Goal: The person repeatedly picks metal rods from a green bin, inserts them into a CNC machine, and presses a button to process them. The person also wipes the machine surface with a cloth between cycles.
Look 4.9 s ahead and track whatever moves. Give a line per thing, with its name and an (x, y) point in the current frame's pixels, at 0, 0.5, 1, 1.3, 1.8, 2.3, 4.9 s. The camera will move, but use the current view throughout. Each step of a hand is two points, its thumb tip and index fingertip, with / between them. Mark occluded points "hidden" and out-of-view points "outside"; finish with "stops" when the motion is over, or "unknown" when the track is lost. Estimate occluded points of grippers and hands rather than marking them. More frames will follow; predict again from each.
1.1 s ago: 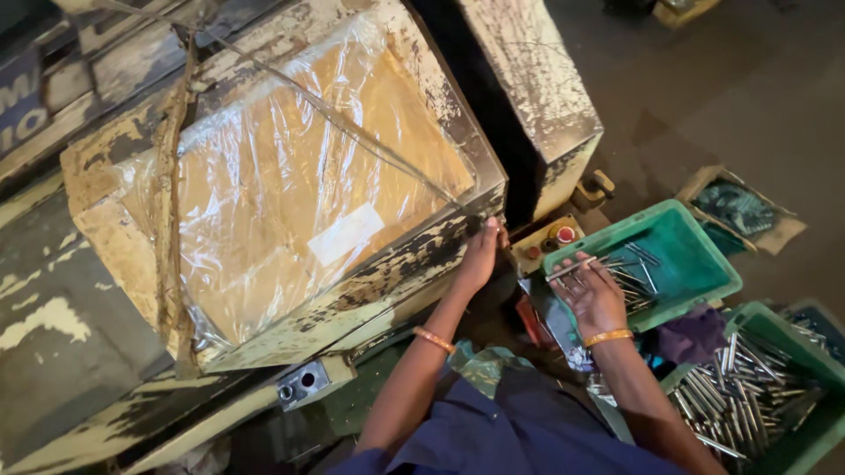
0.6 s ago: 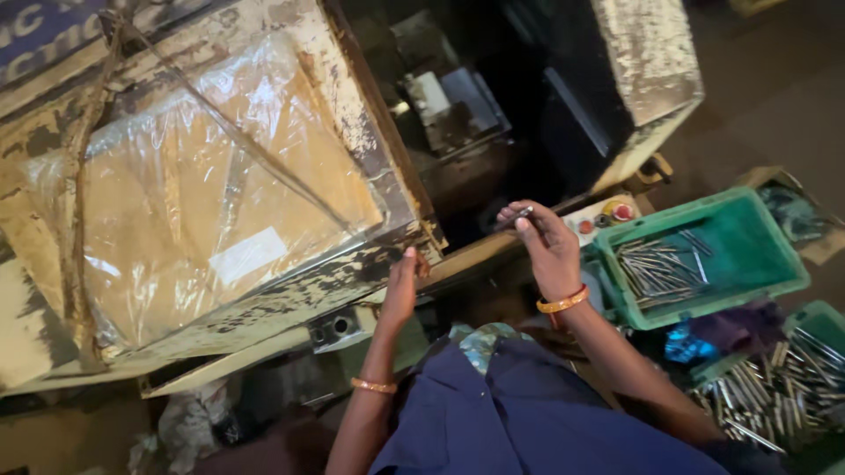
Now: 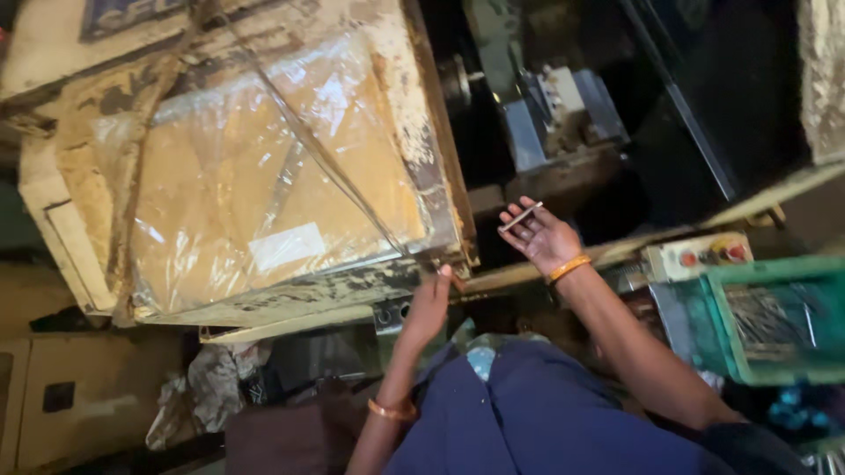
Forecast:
sliding machine door with plastic-covered cardboard: (261, 174) (250, 195) (242, 202) (225, 201) (224, 196) (218, 198) (238, 213)
metal rod: (522, 216) hidden hidden hidden hidden (503, 163) hidden
metal rod: hidden (473, 82) (481, 99) (495, 214) hidden hidden hidden
left hand: (443, 268)/(456, 288) (440, 288)/(443, 305) (431, 291)/(435, 302) (416, 301)/(419, 309) (397, 297)/(402, 308) (410, 294)/(412, 308) (397, 350)/(375, 339)
right hand: (534, 200)/(521, 193) (478, 71)/(471, 85) (495, 84)/(487, 104) (503, 198)/(506, 205) (728, 327)/(741, 322) (488, 173)/(482, 167) (452, 46)/(454, 61)

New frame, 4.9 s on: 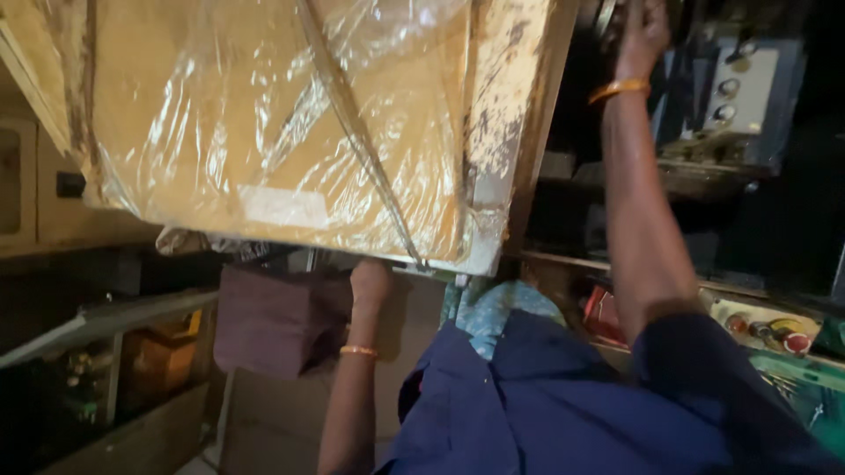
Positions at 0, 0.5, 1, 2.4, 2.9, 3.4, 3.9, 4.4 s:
sliding machine door with plastic-covered cardboard: (280, 112) (280, 112) (280, 112) (259, 92) (307, 79) (496, 91) (630, 104) (812, 175)
metal rod: hidden hidden outside (591, 22) hidden hidden hidden hidden
left hand: (408, 283)/(391, 263) (418, 256)/(402, 239) (391, 248)/(387, 238) (438, 275)/(451, 296) (509, 297)/(520, 314) (694, 324)/(681, 337) outside/(785, 365) (678, 277)/(698, 220)
right hand: outside outside outside (590, 302)/(596, 302) (635, 339)/(646, 328) (652, 325)/(665, 318) (697, 382)/(694, 371) (795, 305)/outside

